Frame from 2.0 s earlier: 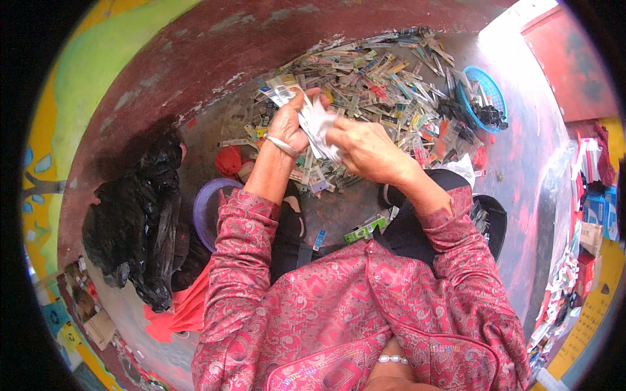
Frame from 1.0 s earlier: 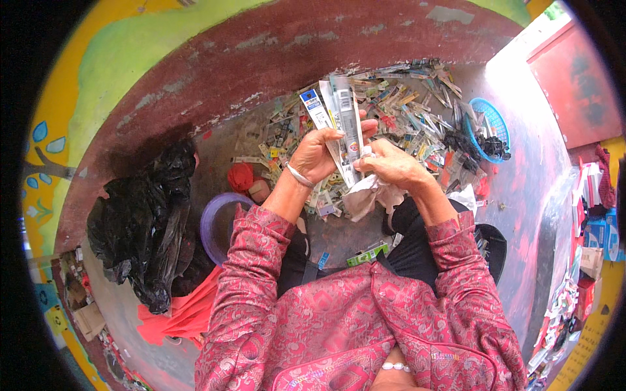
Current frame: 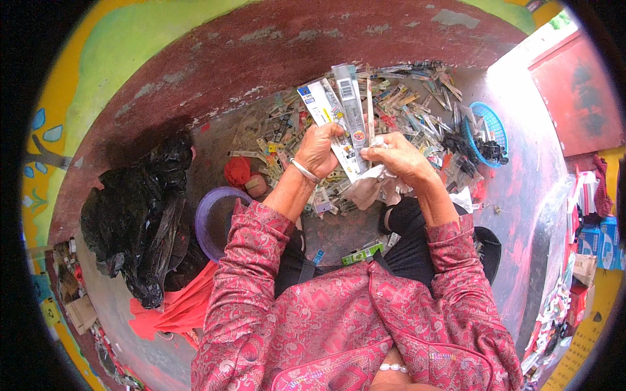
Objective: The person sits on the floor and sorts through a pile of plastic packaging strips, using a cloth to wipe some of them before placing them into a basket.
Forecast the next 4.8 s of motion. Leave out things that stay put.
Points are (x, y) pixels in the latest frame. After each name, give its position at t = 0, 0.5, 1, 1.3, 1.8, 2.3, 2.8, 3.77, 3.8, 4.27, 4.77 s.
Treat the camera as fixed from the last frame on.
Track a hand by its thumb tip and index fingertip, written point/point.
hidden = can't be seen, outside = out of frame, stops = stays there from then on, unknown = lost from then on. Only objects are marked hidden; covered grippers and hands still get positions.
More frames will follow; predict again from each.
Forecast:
bunch of white packaging strips: (341, 119) (344, 114) (339, 127) (349, 123) (358, 146) (342, 132) (345, 130) (370, 145) (368, 142) (365, 150) (353, 141)
white wiping cloth: (372, 186) (374, 187) (380, 206) (379, 196) (388, 129) (356, 124) (403, 135) (401, 138) (399, 138) (401, 157) (400, 123)
left hand: (344, 130)/(361, 110) (355, 122)/(362, 110) (347, 125)/(358, 114) (358, 122)/(369, 116) (369, 146)/(378, 139) (355, 128)/(361, 124) (354, 125)/(368, 123) (383, 158)/(383, 149) (381, 155)/(382, 146) (369, 136)/(384, 149) (370, 142)/(375, 142)
right hand: (365, 153)/(359, 157) (362, 155)/(361, 159) (371, 163)/(374, 172) (359, 166)/(372, 166) (389, 116)/(395, 113) (367, 122)/(369, 120) (394, 112)/(392, 124) (388, 119)/(387, 122) (389, 118)/(388, 121) (381, 120)/(379, 121) (413, 94)/(410, 102)

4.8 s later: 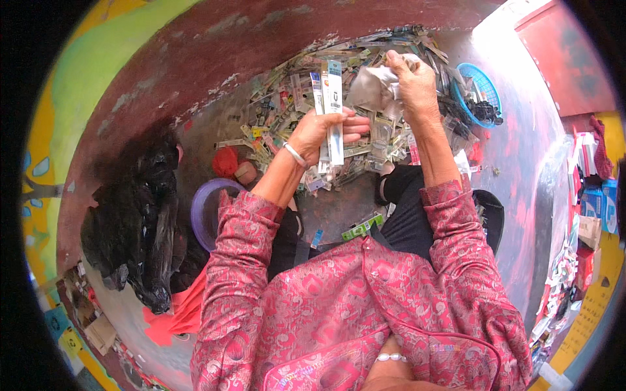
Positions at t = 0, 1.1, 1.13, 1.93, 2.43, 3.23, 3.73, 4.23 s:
bunch of white packaging strips: (330, 113) (317, 88) (317, 88) (310, 96) (301, 93) (306, 92) (327, 98) (355, 147)
white wiping cloth: (378, 88) (355, 158) (357, 158) (363, 164) (375, 142) (377, 118) (393, 171) (403, 115)
left hand: (347, 112)/(355, 112) (323, 90)/(335, 81) (323, 90)/(334, 82) (321, 94)/(332, 86) (314, 92)/(319, 71) (316, 95)/(320, 77) (334, 112)/(341, 113) (357, 158)/(368, 148)
right hand: (388, 56)/(386, 65) (335, 137)/(345, 140) (337, 137)/(346, 139) (335, 125)/(338, 140) (365, 101)/(364, 116) (370, 97)/(367, 98) (391, 152)/(391, 149) (388, 112)/(388, 108)

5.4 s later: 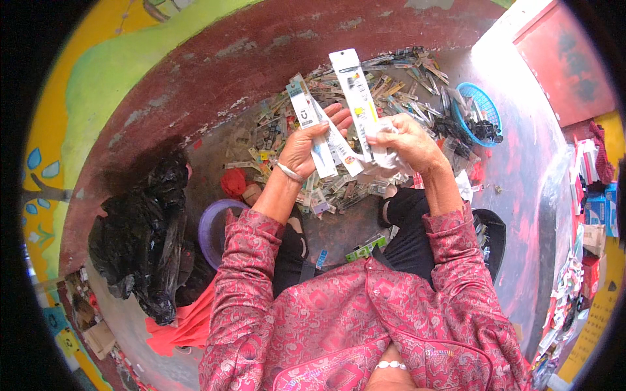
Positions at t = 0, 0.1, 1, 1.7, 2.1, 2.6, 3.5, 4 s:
bunch of white packaging strips: (335, 122) (333, 124) (313, 119) (321, 116) (329, 127) (343, 143) (302, 123) (316, 120)
white wiping cloth: (387, 161) (377, 166) (368, 181) (369, 167) (377, 116) (393, 102) (366, 145) (355, 182)
left hand: (329, 122)/(341, 107) (330, 116)/(347, 108) (318, 125)/(335, 95) (320, 114)/(333, 107) (342, 127)/(343, 122) (357, 152)/(363, 141) (305, 107)/(314, 112) (331, 121)/(339, 110)
right hand: (365, 142)/(358, 144) (356, 151)/(352, 153) (344, 157)/(350, 163) (353, 141)/(355, 150) (385, 100)/(380, 107) (406, 75)/(408, 78) (363, 124)/(364, 138) (329, 162)/(335, 170)

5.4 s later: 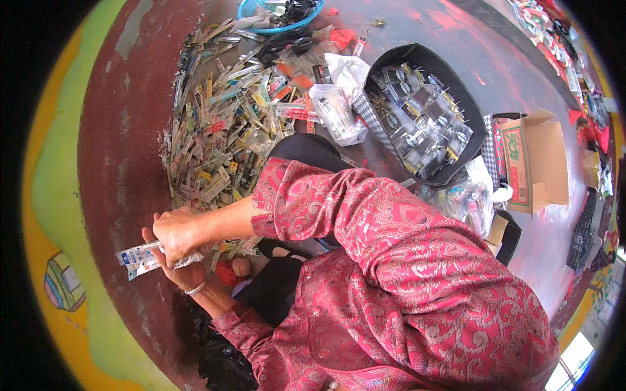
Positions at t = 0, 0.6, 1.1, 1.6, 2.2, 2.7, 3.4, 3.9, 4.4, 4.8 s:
bunch of white packaging strips: (149, 257) (125, 248) (382, 31) (346, 116) (350, 111) (336, 114) (322, 112) (319, 109) (329, 113) (320, 109)
white wiping cloth: (188, 258) (192, 250) (399, 87) (373, 140) (359, 137) (363, 141) (339, 134) (335, 138) (356, 131) (341, 120)
clear plastic bag of strips: (337, 114) (337, 114) (337, 114) (331, 112) (326, 111) (325, 113) (325, 105) (323, 104) (319, 111) (317, 114)
left hand: (150, 250)/(150, 225) (135, 238)/(139, 206) (251, 126)/(259, 120) (312, 100)/(316, 91) (303, 104)/(304, 97) (299, 116)/(304, 115) (302, 107)/(320, 92) (306, 107)/(318, 94) (299, 106)/(307, 96) (300, 103)/(313, 91)
right hand: (169, 260)/(168, 244) (166, 253)/(161, 241) (376, 68)/(369, 67) (347, 126)/(348, 131) (346, 118)/(344, 122) (344, 124)/(344, 133) (324, 118)/(322, 123) (314, 130)/(316, 131) (334, 128)/(338, 130) (316, 114)/(321, 120)

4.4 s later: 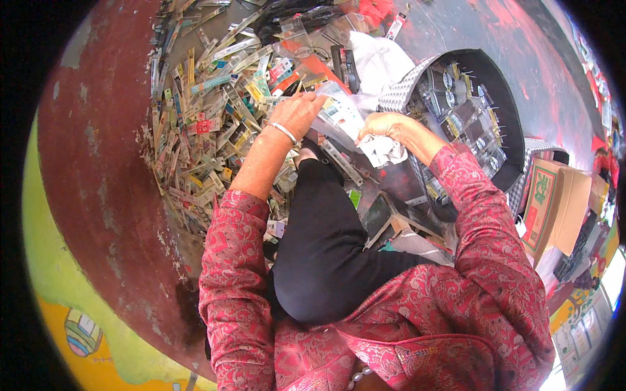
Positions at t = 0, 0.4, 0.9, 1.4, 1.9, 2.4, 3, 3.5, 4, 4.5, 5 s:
bunch of white packaging strips: (350, 119) (338, 111) (338, 124) hidden hidden hidden hidden hidden hidden hidden hidden
white wiping cloth: (382, 150) (364, 131) (370, 131) (392, 176) (387, 171) (400, 172) hidden hidden (197, 223) (297, 93) hidden
clear plastic bag of strips: (337, 115) (334, 119) (338, 119) (351, 120) (368, 133) (356, 108) stops
single white packaging strip: (342, 162) (342, 162) (342, 162) (342, 162) (342, 162) (342, 162) (338, 154) (333, 154) (212, 270) (206, 292) (209, 285)
left hand: (311, 112)/(324, 97) (314, 108)/(332, 92) (309, 114)/(329, 97) (314, 107)/(319, 102) (349, 102)/(371, 93) (266, 148)/(271, 135) (225, 268)/(225, 256) (217, 268)/(223, 258) (184, 261)/(190, 240) (183, 285)/(187, 267) (199, 278)/(200, 265)
right hand: (354, 143)/(358, 142) (334, 121)/(338, 125) (346, 112)/(346, 119) (371, 163)/(378, 135) (385, 175)/(388, 171) (395, 167)/(395, 149) (347, 159)/(352, 156) (328, 151)/(337, 144) (221, 258)/(202, 272) (255, 108)/(275, 92) (263, 139)/(270, 128)

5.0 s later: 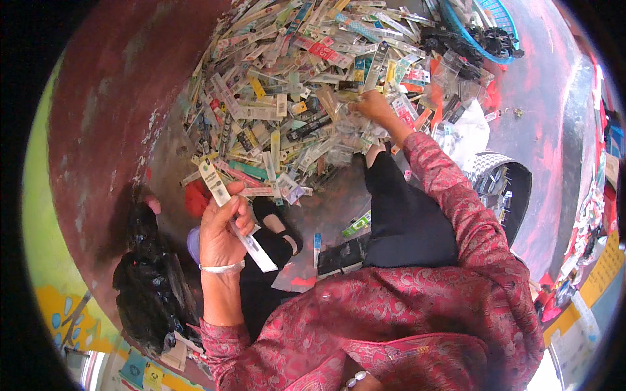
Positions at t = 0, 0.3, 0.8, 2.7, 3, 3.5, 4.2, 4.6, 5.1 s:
white wiping cloth: hidden hidden hidden (373, 156) (358, 180) (365, 190) (386, 305) (298, 283) (308, 276)
single white packaging strip: (237, 215) (242, 212) (249, 209) (306, 146) hidden hidden hidden hidden hidden
bunch of brownish packaging strips: (331, 105) (331, 105) (333, 108) (336, 129) (316, 161) (284, 163) (245, 213) (198, 236) (210, 224)
left hand: (233, 199)/(239, 182) (240, 198)/(248, 184) (247, 192)/(254, 182) (314, 151)/(285, 109) (290, 133)/(302, 120) (258, 141)/(271, 123) (158, 196)/(183, 208) (139, 234)/(158, 232) (150, 217)/(172, 197)
right hand: (351, 108)/(360, 104) (358, 110)/(359, 109) (337, 128)/(351, 123) (343, 151)/(337, 142) (322, 180)/(326, 165) (336, 195)/(333, 191) (310, 294)/(365, 280) (267, 284)/(278, 260) (271, 267)/(289, 254)

